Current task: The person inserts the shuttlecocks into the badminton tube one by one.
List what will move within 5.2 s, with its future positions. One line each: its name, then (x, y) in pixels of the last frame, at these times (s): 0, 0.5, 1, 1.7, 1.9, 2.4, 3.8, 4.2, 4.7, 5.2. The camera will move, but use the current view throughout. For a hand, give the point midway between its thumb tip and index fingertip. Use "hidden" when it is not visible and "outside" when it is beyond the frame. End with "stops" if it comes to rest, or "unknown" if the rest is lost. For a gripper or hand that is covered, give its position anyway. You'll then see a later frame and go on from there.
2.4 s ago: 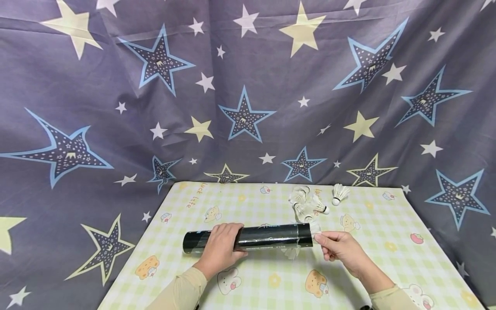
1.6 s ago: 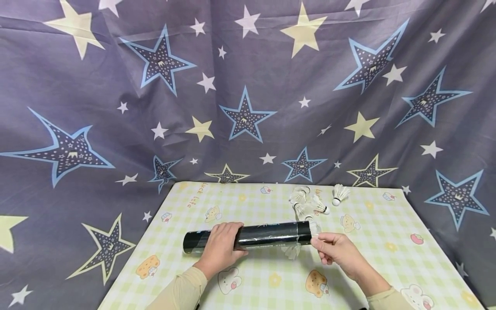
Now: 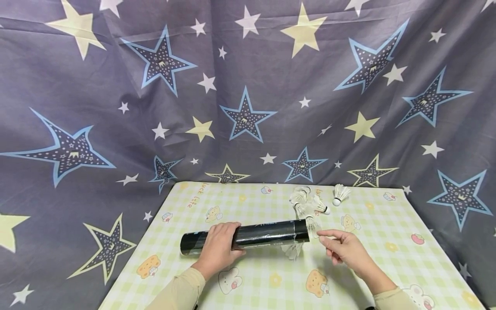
white feather shuttlecock: (313, 228) (314, 228) (319, 226) (317, 226) (316, 225) (334, 227) (315, 239) hidden hidden hidden
right hand: (311, 234) (313, 232) (317, 222) (312, 225) (314, 228) (333, 229) (306, 237) (305, 241) (302, 243) (299, 249)

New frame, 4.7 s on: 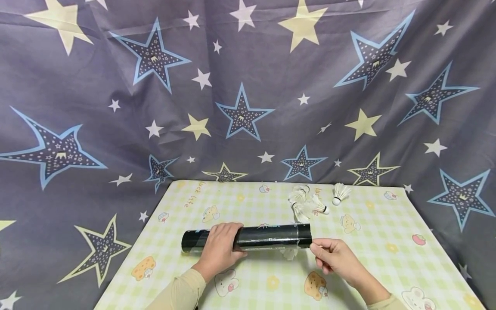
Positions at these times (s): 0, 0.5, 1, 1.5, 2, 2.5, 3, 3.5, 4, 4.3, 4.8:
black badminton tube: (247, 238) (248, 238) (248, 238) (247, 238) (243, 237) (240, 235) (238, 235) (239, 235) (237, 236) stops
white feather shuttlecock: (290, 253) (290, 253) (290, 253) (290, 253) (290, 253) (290, 253) (290, 250) (291, 249) (310, 245) (313, 238) (310, 243)
left hand: (239, 238) (239, 237) (240, 237) (239, 238) (235, 236) (232, 235) stops
right hand: (301, 246) (297, 252) (296, 252) (297, 252) (301, 240) (296, 245) (290, 244) (287, 245) (318, 235) (315, 237) (311, 238)

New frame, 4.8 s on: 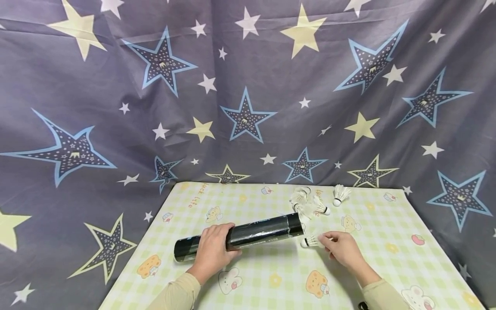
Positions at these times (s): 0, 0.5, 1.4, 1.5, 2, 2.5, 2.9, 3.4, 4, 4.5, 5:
black badminton tube: (239, 237) (243, 238) (246, 238) (247, 239) (248, 240) (249, 241) (249, 241) (245, 241) (245, 243) stops
white feather shuttlecock: (312, 241) (318, 223) (313, 232) hidden hidden hidden hidden hidden hidden hidden hidden
left hand: (232, 237) (235, 238) (239, 238) (239, 239) (239, 240) (241, 241) (241, 242) (237, 241) (238, 243) stops
right hand: (312, 237) (318, 224) (302, 239) (301, 240) (300, 248) (300, 255) (298, 253) (303, 243) (312, 242) (318, 235) (309, 224)

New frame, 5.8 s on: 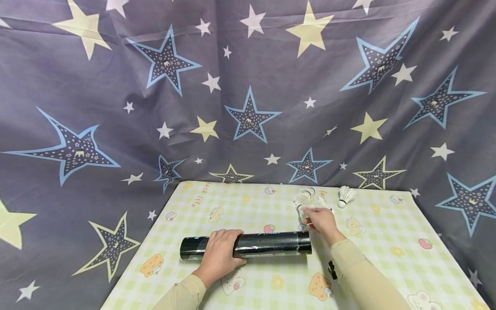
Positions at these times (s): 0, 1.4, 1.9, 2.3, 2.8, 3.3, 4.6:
white feather shuttlecock: (305, 215) (318, 225) (321, 235) (317, 239) (319, 241) (318, 242) hidden
right hand: (297, 209) (316, 222) (319, 236) (307, 245) (306, 252) (301, 252) (305, 250)

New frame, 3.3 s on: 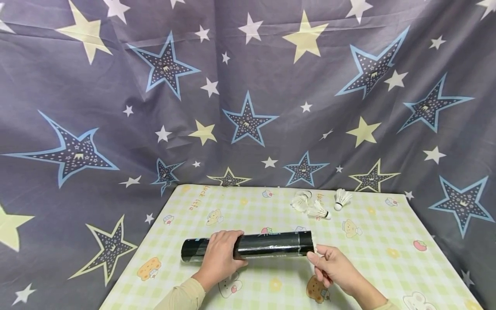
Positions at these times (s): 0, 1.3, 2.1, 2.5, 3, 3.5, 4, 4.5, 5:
white feather shuttlecock: (341, 199) (341, 199) (341, 199) (341, 199) (341, 199) (343, 198) (335, 202) (337, 212) (352, 229)
right hand: (298, 253) (303, 251) (312, 244) (330, 224) (342, 200) (340, 193) (337, 204) (338, 211) (356, 230)

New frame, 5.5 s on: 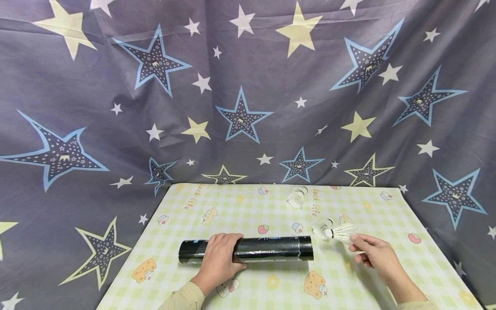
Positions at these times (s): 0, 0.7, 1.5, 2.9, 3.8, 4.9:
white feather shuttlecock: (339, 233) (316, 246) (318, 246) hidden hidden hidden
right hand: (341, 235) (308, 252) (300, 255) (322, 240) (327, 234) (325, 234)

